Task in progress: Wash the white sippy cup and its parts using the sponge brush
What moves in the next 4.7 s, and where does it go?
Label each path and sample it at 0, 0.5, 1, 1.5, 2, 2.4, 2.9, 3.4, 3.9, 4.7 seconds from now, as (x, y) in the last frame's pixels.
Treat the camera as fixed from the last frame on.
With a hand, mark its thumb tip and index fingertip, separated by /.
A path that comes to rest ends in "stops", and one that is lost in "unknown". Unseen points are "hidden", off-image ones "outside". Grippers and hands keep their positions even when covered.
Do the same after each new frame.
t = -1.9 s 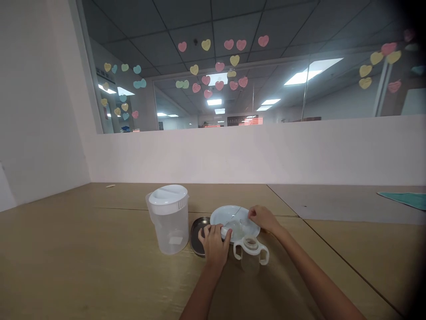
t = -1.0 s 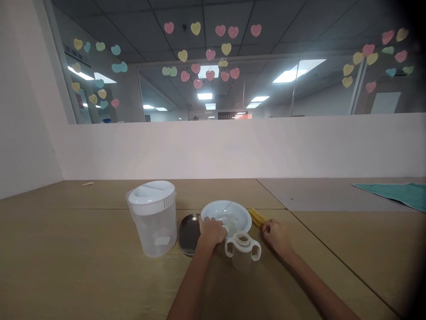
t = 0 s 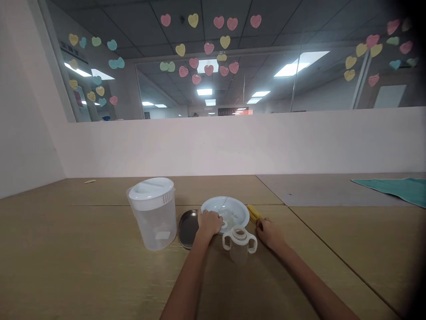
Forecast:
left hand: (220, 216)/(218, 222) (225, 217)/(228, 219) (225, 217)/(227, 214) (236, 222)/(225, 219) (229, 221)/(225, 215) (229, 215)/(230, 215) (227, 214)/(221, 217) (223, 223)/(221, 223) (222, 222)/(222, 223) (224, 223)/(227, 224)

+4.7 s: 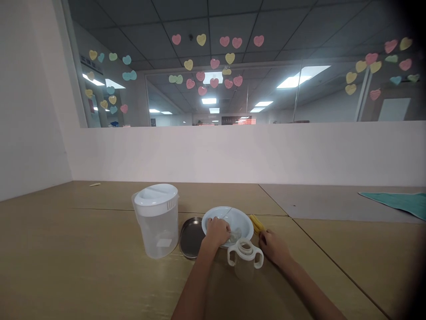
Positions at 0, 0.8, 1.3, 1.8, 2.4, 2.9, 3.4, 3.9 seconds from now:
yellow sponge brush with green handle: (258, 226) (259, 226) (261, 211) (237, 197) (223, 195) (216, 214) (215, 205) (220, 211)
weighted straw with round top: hidden hidden (217, 223) (209, 222) (203, 221) (197, 221) (205, 224) (196, 216)
right hand: (262, 237)/(261, 242) (266, 237)/(260, 237) (268, 224)/(267, 223) (252, 216)/(246, 209) (240, 204)/(233, 201) (235, 218)/(226, 218) (233, 213)/(224, 211) (238, 214)/(229, 214)

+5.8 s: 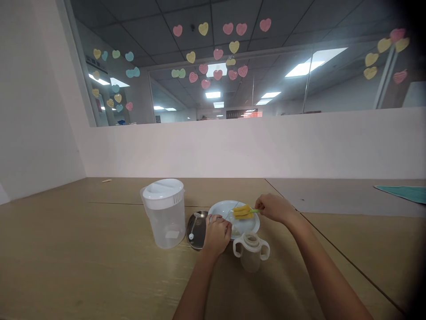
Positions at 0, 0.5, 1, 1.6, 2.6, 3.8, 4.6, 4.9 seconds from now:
yellow sponge brush with green handle: (248, 212) (249, 218) (248, 210) (245, 194) (244, 218) (245, 217) (240, 211) (238, 213)
clear silicone spout: hidden hidden (228, 225) (221, 214) (201, 223) hidden (196, 222) (196, 222)
left hand: (230, 225)/(233, 229) (236, 227)/(236, 231) (237, 224)/(234, 218) (224, 213)/(217, 210) (204, 229)/(206, 224) (212, 218)/(217, 216) (215, 226)/(223, 222) (216, 225)/(223, 222)
right hand: (266, 210)/(258, 210) (266, 214)/(258, 214) (269, 209)/(260, 207) (263, 201)/(254, 200) (260, 217)/(255, 217) (255, 210)/(251, 212) (252, 208)/(248, 210) (249, 210)/(245, 213)

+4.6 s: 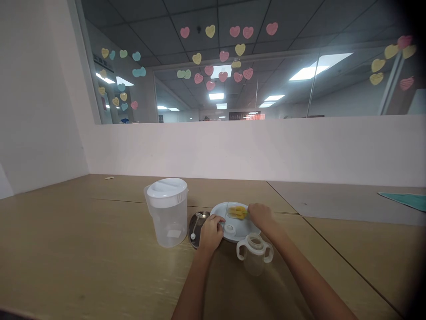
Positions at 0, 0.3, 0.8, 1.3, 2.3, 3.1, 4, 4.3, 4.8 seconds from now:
yellow sponge brush with green handle: (242, 212) (240, 215) (241, 215) (236, 211) (245, 209) (244, 227) (242, 209) (235, 210) (236, 205)
clear plastic cap: (224, 219) (224, 219) (223, 218) (223, 218) (205, 217) stops
white screw ring: (230, 228) (230, 228) (230, 228) (230, 228) (230, 228) hidden (229, 221) (221, 219) (220, 215)
left hand: (217, 226)/(225, 222) (218, 225)/(225, 222) (218, 223)/(224, 219) (229, 219)/(224, 205) (205, 219)/(203, 216) (237, 225)/(239, 229) (233, 221)/(231, 219) (228, 218)/(221, 213) (225, 215)/(218, 205)
right hand: (254, 210)/(251, 212) (252, 212)/(248, 214) (253, 214)/(247, 214) (255, 211)/(248, 211) (261, 210)/(256, 209) (259, 224)/(252, 225) (258, 209)/(253, 209) (254, 212)/(248, 212) (255, 208)/(249, 208)

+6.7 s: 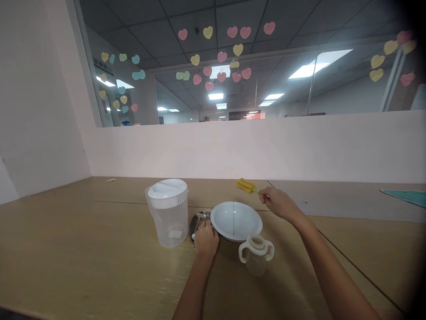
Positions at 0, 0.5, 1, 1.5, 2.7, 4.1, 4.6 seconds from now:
yellow sponge brush with green handle: (251, 188) (258, 178) (258, 177) (257, 174) (263, 166) stops
clear sippy cup with white handles: (256, 254) (256, 254) (256, 254) (256, 254) (256, 254) (261, 253) (228, 226)
left hand: (212, 229)/(213, 226) (208, 225)/(211, 225) (207, 224)/(206, 221) (206, 224)/(205, 219) (205, 223)/(206, 226) (273, 266)/(263, 237) (236, 227)/(216, 212)
right hand: (269, 200)/(265, 205) (271, 196)/(266, 198) (270, 195)/(268, 197) (269, 194)/(266, 194) (274, 188)/(268, 189) stops

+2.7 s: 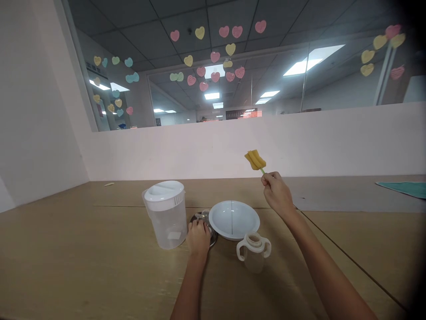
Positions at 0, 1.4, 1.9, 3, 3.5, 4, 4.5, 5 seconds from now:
yellow sponge brush with green handle: (258, 164) (257, 164) (255, 166) (248, 168) (236, 181) (232, 201) (237, 205) (241, 209)
clear sippy cup with white handles: (254, 252) (259, 251) (225, 225) (222, 219) (219, 218) stops
left hand: (204, 223)/(205, 226) (270, 263)/(260, 235) (234, 226)/(213, 212) (231, 218)/(219, 207) (228, 215)/(215, 206) (226, 216)/(215, 206) (225, 215)/(216, 204) (226, 219)/(224, 208)
right hand: (269, 186)/(264, 187) (271, 188)/(266, 188) (270, 187)/(266, 187) (267, 189)/(266, 190) (261, 196)/(258, 200) (263, 208)/(257, 212) (269, 208)/(262, 214) (272, 214)/(264, 221)

